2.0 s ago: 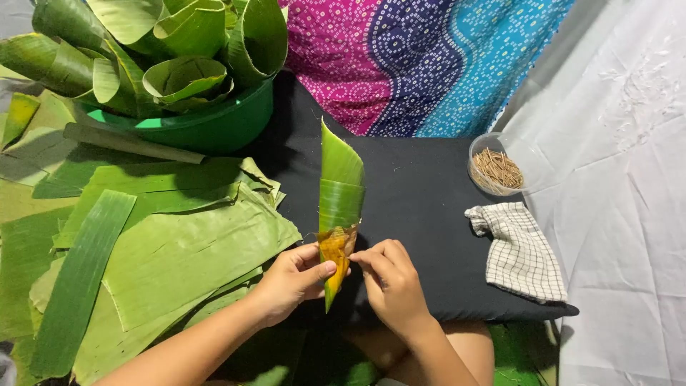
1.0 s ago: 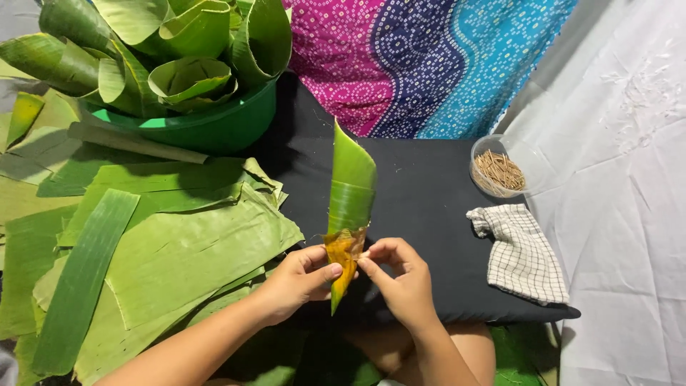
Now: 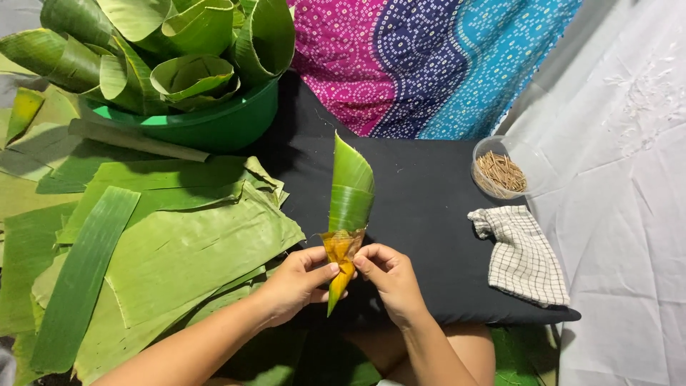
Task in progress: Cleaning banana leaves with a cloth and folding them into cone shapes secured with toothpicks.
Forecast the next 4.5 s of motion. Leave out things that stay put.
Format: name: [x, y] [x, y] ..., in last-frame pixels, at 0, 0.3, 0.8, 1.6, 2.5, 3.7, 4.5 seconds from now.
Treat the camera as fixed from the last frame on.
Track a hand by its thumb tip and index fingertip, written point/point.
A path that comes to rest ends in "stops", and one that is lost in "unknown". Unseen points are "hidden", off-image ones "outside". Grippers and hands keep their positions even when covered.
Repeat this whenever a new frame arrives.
banana leaf cone with yellow tip: [348, 218] [350, 215] [358, 222] [376, 250] [304, 282] [333, 241] outside
left hand: [337, 269]/[352, 261] [338, 267]/[351, 259] [341, 294]/[347, 238] [323, 257]/[320, 242] [268, 216]/[284, 222] [282, 265]/[263, 248] outside
right hand: [357, 262]/[355, 263] [354, 263]/[352, 264] [365, 263]/[417, 204] [390, 278]/[408, 257] [354, 293]/[343, 250] [373, 230]/[356, 209] outside

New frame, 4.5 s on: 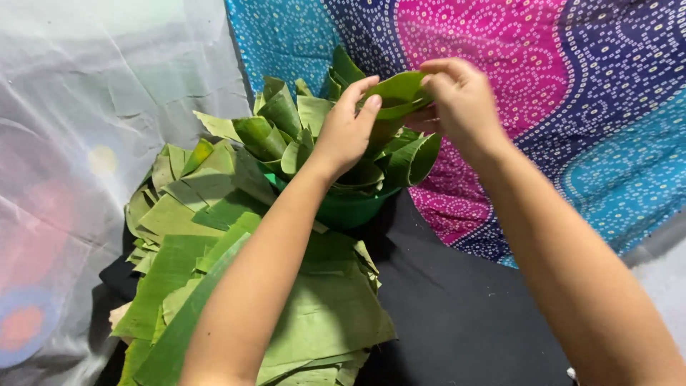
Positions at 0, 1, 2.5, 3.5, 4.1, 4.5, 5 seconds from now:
banana leaf cone with yellow tip: [394, 105] [359, 130] stops
rectangular green banana leaf piece: hidden hidden hidden [368, 286] [362, 307] [456, 346] [516, 382]
bunch of flat banana leaves: [311, 311] [294, 305] [268, 270] [258, 259] [219, 250] stops
left hand: [374, 103]/[377, 81] [252, 365]/[294, 310] [273, 336]/[273, 321] [245, 308]/[247, 305] [316, 291]/[301, 248] [386, 345]/[383, 290] outside/[404, 352]
right hand: [430, 81]/[415, 70] [365, 310]/[369, 286] [339, 321]/[334, 324] [394, 293]/[392, 298] [444, 257]/[454, 245] [505, 336]/[506, 302] outside/[618, 372]

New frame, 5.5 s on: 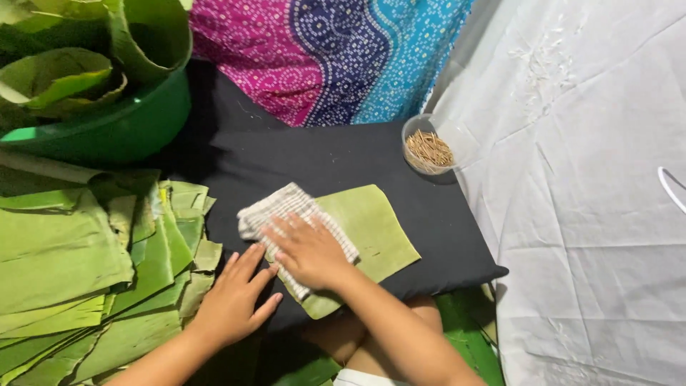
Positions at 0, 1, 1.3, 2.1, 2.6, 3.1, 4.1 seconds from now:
rectangular green banana leaf piece: [348, 238] [348, 238] [348, 238] [341, 245] [319, 264] stops
white checkered cloth: [297, 231] [399, 223] [445, 218] [439, 210] [442, 215] [337, 229] [302, 251]
left hand: [277, 297]/[273, 268] [286, 284]/[278, 265] [300, 314]/[291, 272] [250, 236]/[249, 223] [277, 289]/[268, 250] [282, 303]/[269, 254] [280, 298]/[266, 251]
right hand: [278, 254]/[267, 228] [373, 227]/[374, 204] [427, 223]/[425, 194] [419, 226]/[417, 221] [406, 210]/[423, 191] [332, 225]/[338, 217] [280, 270]/[277, 233]

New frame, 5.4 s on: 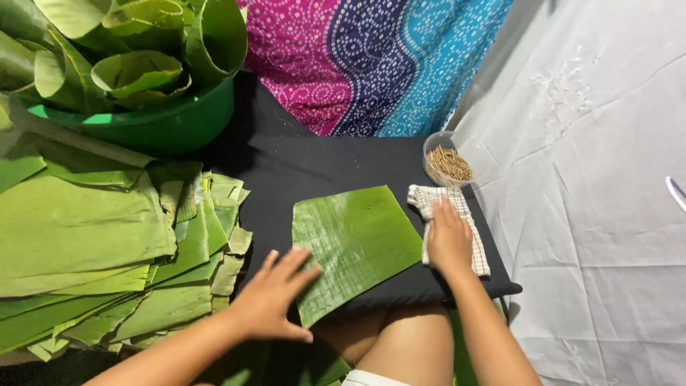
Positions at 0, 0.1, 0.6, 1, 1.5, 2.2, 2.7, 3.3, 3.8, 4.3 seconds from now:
rectangular green banana leaf piece: [352, 247] [351, 248] [363, 193] [331, 248] [342, 233] [330, 263] [319, 257] [316, 266] [324, 270] [330, 271]
left hand: [308, 343]/[321, 267] [306, 342]/[326, 281] [302, 221]/[264, 165] [304, 249]/[285, 242] [291, 262]/[295, 239] [291, 266]/[285, 250] [285, 258]/[287, 245] [285, 253]/[271, 221] [275, 265]/[300, 244] [273, 276]/[280, 258]
right hand: [433, 224]/[434, 203] [419, 237]/[418, 207] [400, 213]/[393, 220] [375, 242]/[370, 236] [418, 203]/[408, 230] [365, 233]/[386, 222] [358, 273]/[353, 256] [348, 285]/[348, 283] [391, 208]/[357, 243] [360, 253]/[357, 241]

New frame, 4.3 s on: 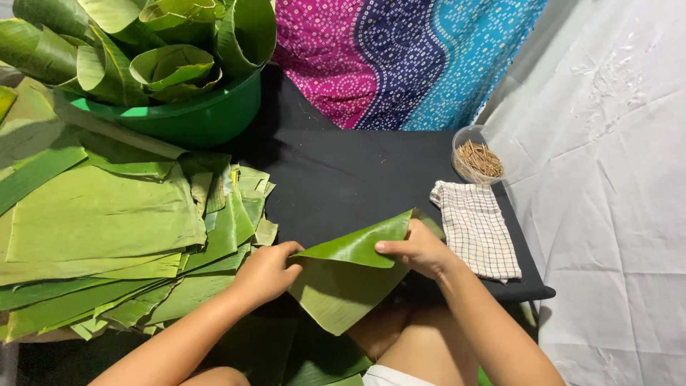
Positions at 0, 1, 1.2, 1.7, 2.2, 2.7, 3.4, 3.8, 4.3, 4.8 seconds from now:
rectangular green banana leaf piece: [352, 266] [364, 272] [362, 280] [367, 283] [347, 235] [341, 224] [335, 222] [348, 223] [369, 211] [426, 110]
left hand: [293, 270]/[300, 252] [315, 284]/[328, 248] [314, 298]/[338, 265] [328, 276]/[338, 328] [311, 239]/[342, 282] [310, 237]/[329, 272] [297, 222]/[314, 271] [326, 280]/[331, 261] [342, 270]/[355, 268] [424, 171]/[424, 162]
right hand: [380, 250]/[376, 238] [354, 297]/[344, 283] [372, 301]/[359, 290] [404, 300]/[395, 296] [396, 243]/[378, 211] [315, 297]/[344, 213] [321, 270]/[384, 196] [332, 261]/[380, 191] [364, 252]/[404, 183] [473, 177]/[469, 171]

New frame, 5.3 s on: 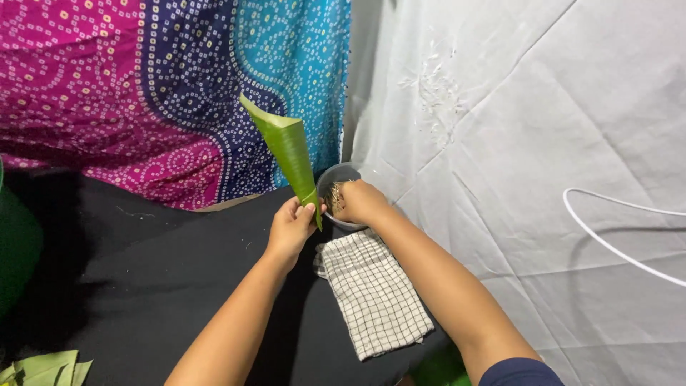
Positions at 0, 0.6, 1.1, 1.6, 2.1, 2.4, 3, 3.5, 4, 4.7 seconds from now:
rectangular green banana leaf piece: [289, 155] [289, 156] [290, 161] [286, 163] [228, 211] [129, 310] [68, 372] [94, 345] [92, 351] [102, 349]
wooden toothpick: hidden hidden hidden hidden [284, 275] [192, 384] outside outside outside outside
left hand: [311, 205]/[312, 197] [313, 204]/[309, 196] [315, 207]/[311, 200] [309, 210]/[304, 205] [253, 289]/[254, 267] outside/[187, 369] outside outside outside outside
right hand: [342, 214]/[349, 212] [355, 192]/[354, 190] [353, 192]/[353, 172] [361, 185]/[356, 183] [295, 265]/[297, 259] [212, 380]/[214, 373] outside outside outside outside

